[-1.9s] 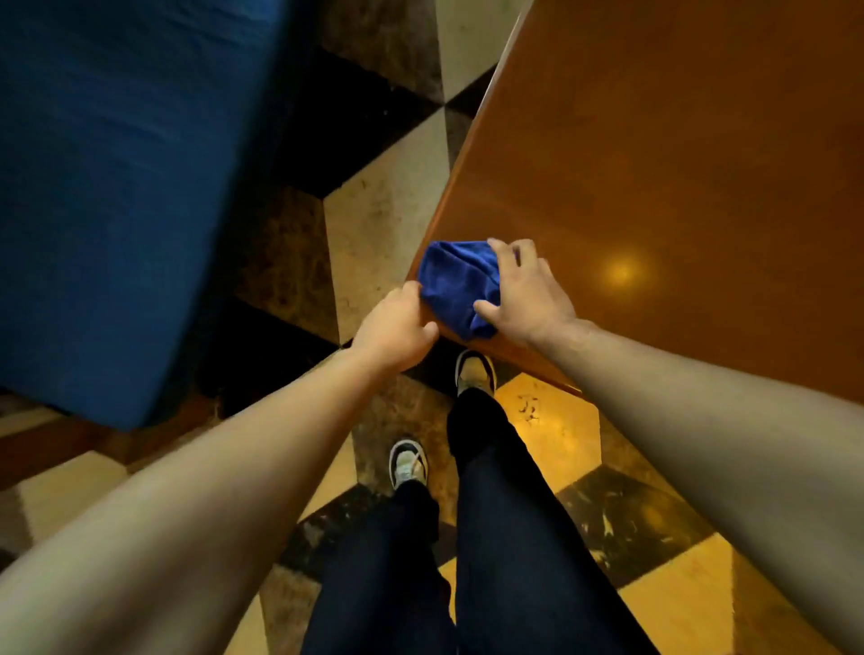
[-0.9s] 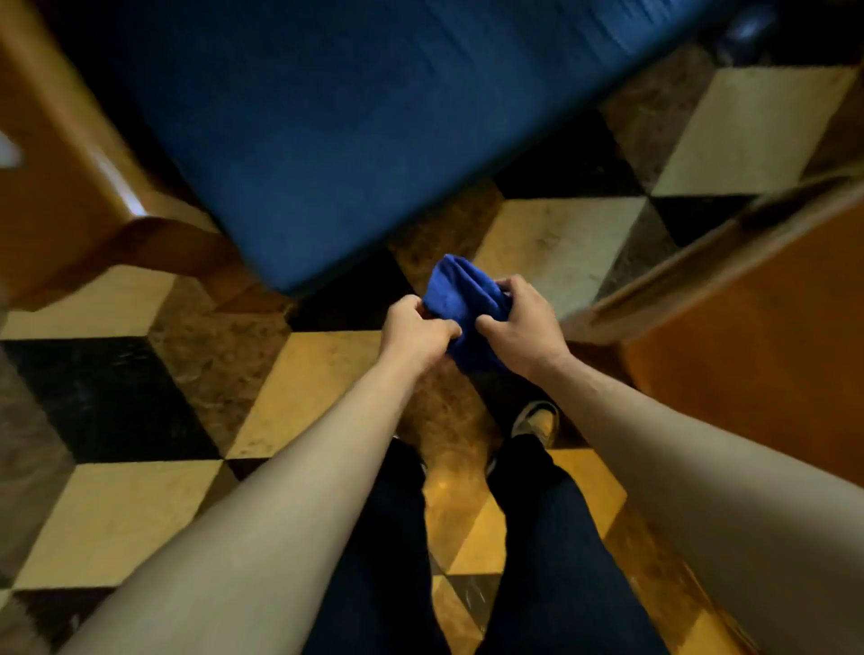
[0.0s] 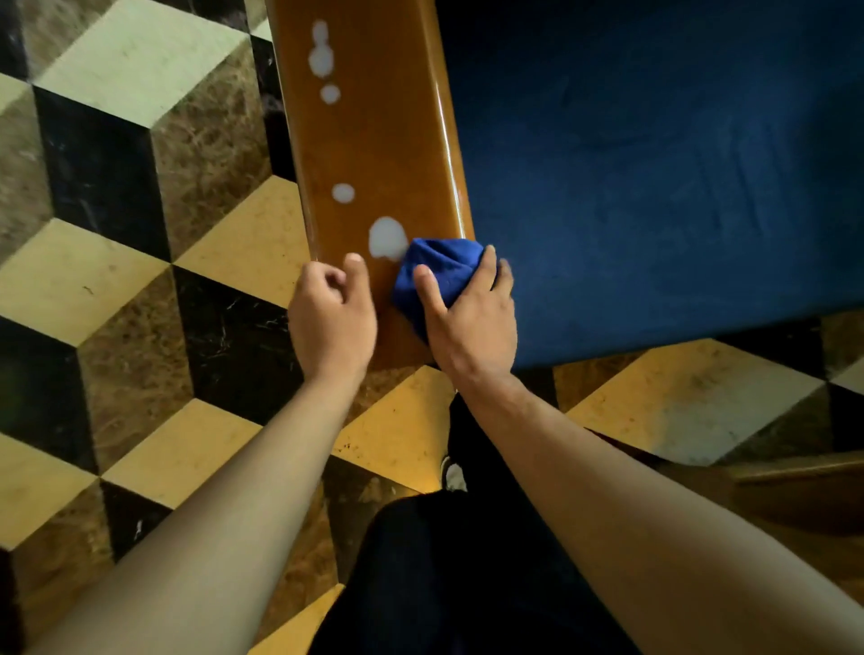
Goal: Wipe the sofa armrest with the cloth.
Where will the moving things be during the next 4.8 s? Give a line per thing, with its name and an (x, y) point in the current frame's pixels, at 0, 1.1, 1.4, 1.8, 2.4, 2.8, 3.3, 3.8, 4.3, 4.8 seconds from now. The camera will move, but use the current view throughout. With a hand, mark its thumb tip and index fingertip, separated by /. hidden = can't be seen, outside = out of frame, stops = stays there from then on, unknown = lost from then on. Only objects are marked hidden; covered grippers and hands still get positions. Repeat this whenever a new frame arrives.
blue cloth: (437, 277) (418, 233) (374, 245) (354, 288) (361, 277) (453, 241) (409, 298) (339, 123) outside (340, 24)
left hand: (352, 252)/(350, 277) (277, 212)/(317, 247) (250, 220)/(292, 256) (273, 210)/(312, 250) (290, 217)/(329, 241) (322, 238)/(347, 253) (312, 162)/(343, 182) (288, 58)/(330, 93) outside outside
right hand: (427, 268)/(485, 251) (402, 238)/(462, 191) (326, 250)/(399, 200) (322, 329)/(321, 253) (321, 309)/(346, 240) (420, 231)/(483, 242) (361, 296)/(435, 256) (285, 142)/(377, 87) outside/(444, 20) (287, 44)/(354, 7)

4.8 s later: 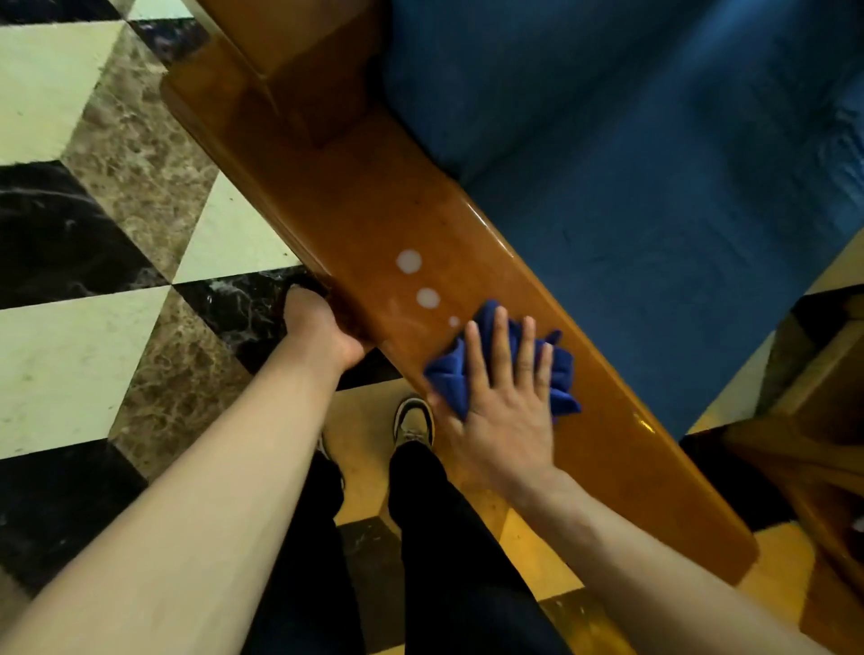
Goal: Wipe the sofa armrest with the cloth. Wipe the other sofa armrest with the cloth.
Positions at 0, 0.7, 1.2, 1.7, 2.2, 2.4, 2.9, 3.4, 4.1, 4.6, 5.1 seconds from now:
blue cloth: (497, 365) (455, 324) (491, 203) (374, 175) (461, 372) (370, 264) (173, 54) (203, 65) outside outside outside
left hand: (310, 292)/(353, 276) (287, 247)/(332, 247) (273, 237)/(322, 239) (212, 177)/(283, 190) (209, 179)/(279, 200) (203, 170)/(278, 203) (133, 108)/(216, 131) (140, 0)/(205, 52) outside outside outside
right hand: (434, 395)/(474, 329) (379, 351)/(445, 268) (476, 194)/(511, 233) (326, 175)/(388, 136) (425, 401)/(451, 328) (337, 296)/(338, 222) (162, 83)/(175, 40) (152, 66)/(166, 43) outside outside outside

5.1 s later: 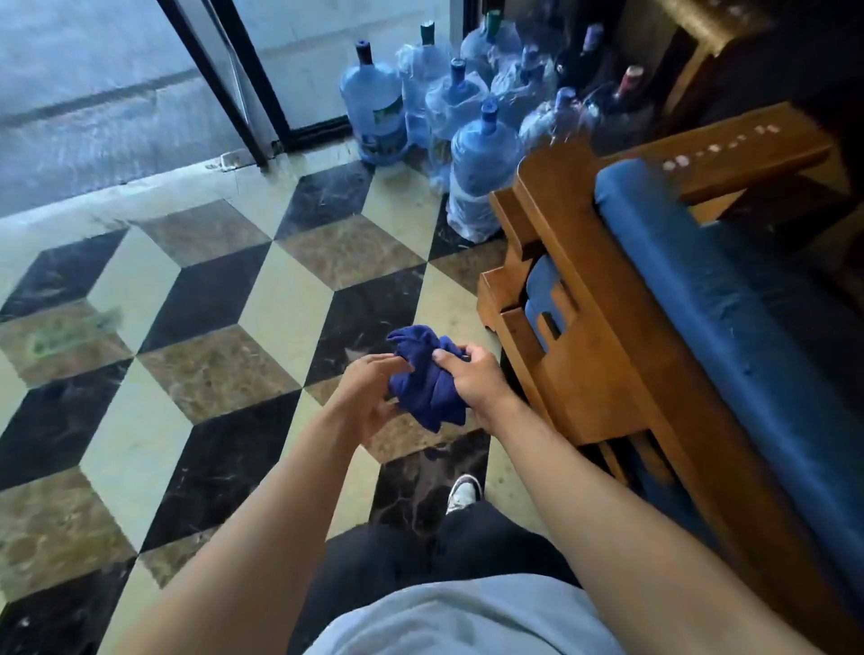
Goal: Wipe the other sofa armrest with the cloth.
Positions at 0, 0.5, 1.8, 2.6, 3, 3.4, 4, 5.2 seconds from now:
blue cloth: (427, 377) (447, 223) (655, 171) (704, 199) (662, 198) (742, 168) (696, 155) (769, 134)
left hand: (411, 369)/(420, 359) (434, 220)/(434, 215) (611, 164)/(604, 181) (665, 151)/(652, 172) (682, 142)/(669, 170) (686, 148)/(666, 176) (704, 141)/(692, 167) (730, 128)/(719, 155)
right hand: (434, 351)/(439, 353) (462, 213)/(473, 201) (635, 159)/(667, 185) (719, 188)/(692, 202) (652, 179)/(667, 209) (728, 145)/(763, 187) (682, 140)/(717, 162) (744, 125)/(788, 141)

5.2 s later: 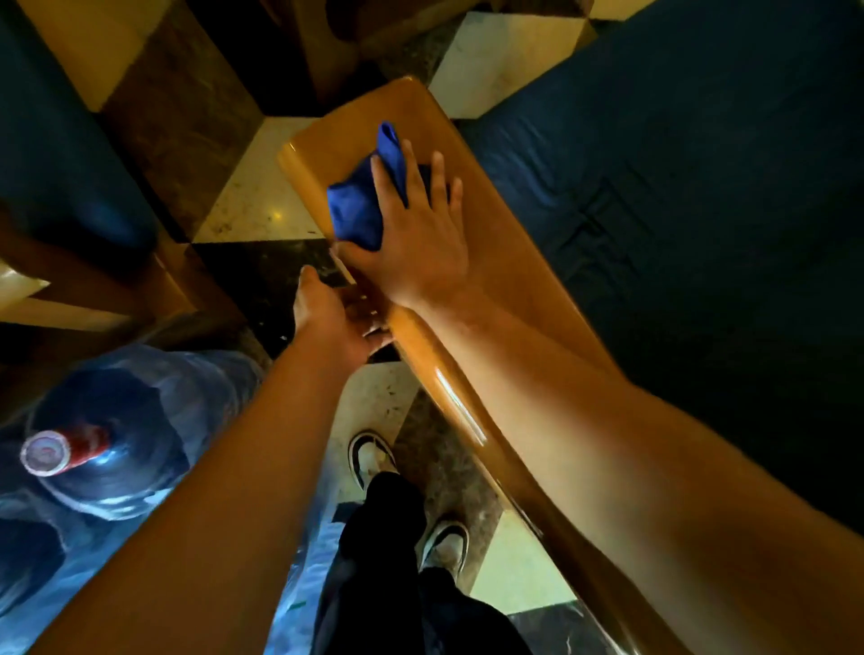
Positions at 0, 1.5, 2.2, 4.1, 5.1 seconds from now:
blue cloth: (370, 199) (368, 233) (351, 221) (326, 220) (589, 314)
left hand: (312, 260)/(374, 277) (259, 211)/(322, 225) (289, 248)/(348, 259) (304, 300)/(356, 321) (309, 287)/(371, 313)
right hand: (342, 246)/(385, 164) (361, 292)/(360, 195) (333, 271)/(346, 179) (328, 243)/(329, 213) (560, 315)/(569, 336)

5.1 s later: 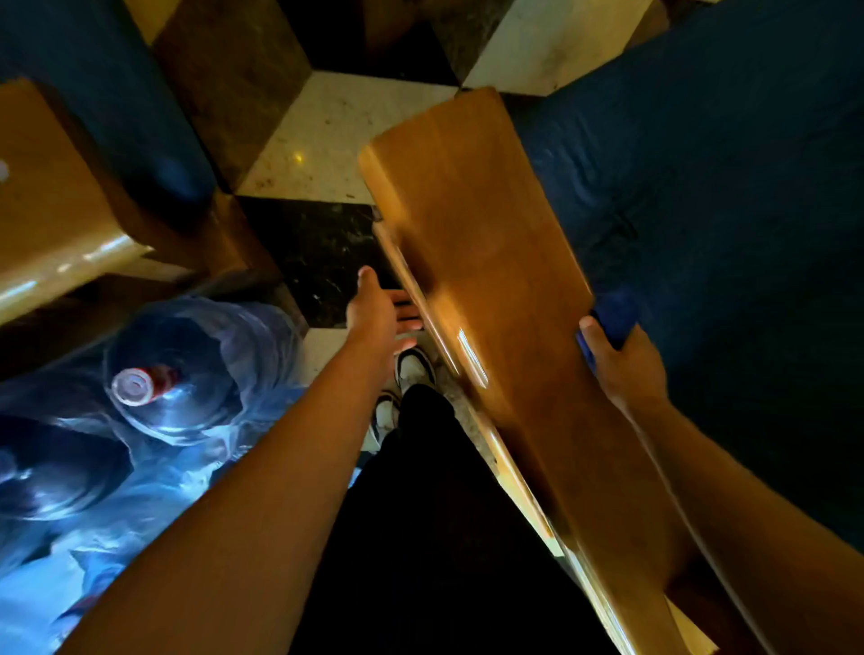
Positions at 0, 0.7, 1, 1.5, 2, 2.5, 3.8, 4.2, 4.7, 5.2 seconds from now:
blue cloth: (609, 324) (111, 259) (69, 208) outside outside outside outside outside (108, 129) (150, 268)
left hand: (367, 271)/(417, 299) (25, 254)/(80, 257) outside/(25, 239) outside (59, 368)/(102, 334) (50, 341)/(86, 300) (9, 380)/(31, 323) (36, 336)/(61, 286) (60, 341)/(81, 282) (99, 379)/(128, 325)
right hand: (583, 322)/(587, 339) (56, 252)/(90, 233) outside/(52, 162) outside outside outside (46, 315)/outside outside (9, 99)/(59, 146) (80, 234)/(153, 248)

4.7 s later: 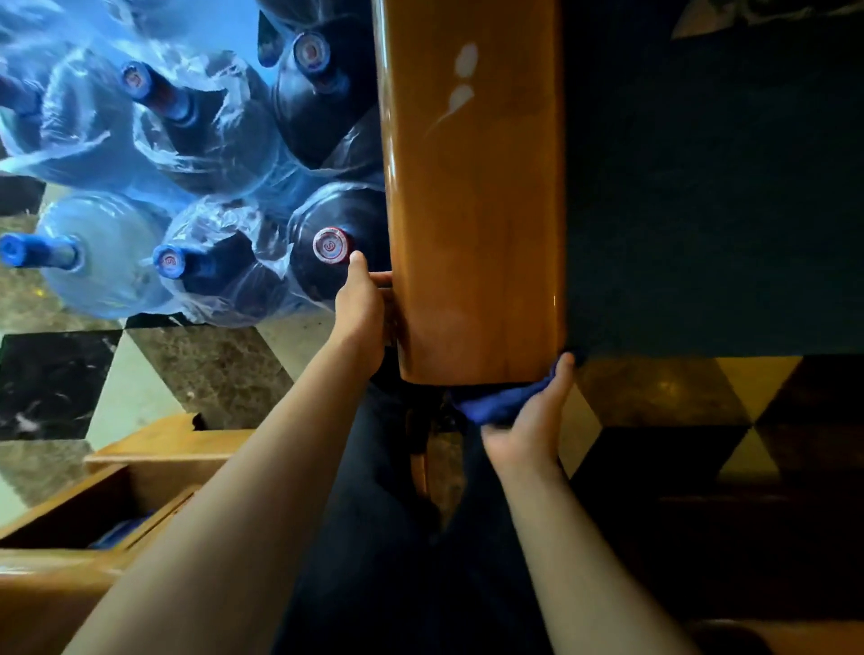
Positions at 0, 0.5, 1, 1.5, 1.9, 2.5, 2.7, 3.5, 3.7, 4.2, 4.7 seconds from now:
blue cloth: (505, 400) (393, 354) (398, 201) (398, 26) outside outside outside outside outside outside outside
left hand: (361, 255)/(410, 288) (322, 262)/(363, 300) (339, 204)/(385, 232) (330, 140)/(386, 175) (333, 71)/(392, 109) (327, 15)/(390, 42) outside outside outside outside outside
right hand: (556, 346)/(522, 338) (430, 335)/(420, 349) (370, 253)/(400, 193) (372, 116)/(360, 55) (459, 1)/outside outside outside outside outside outside outside

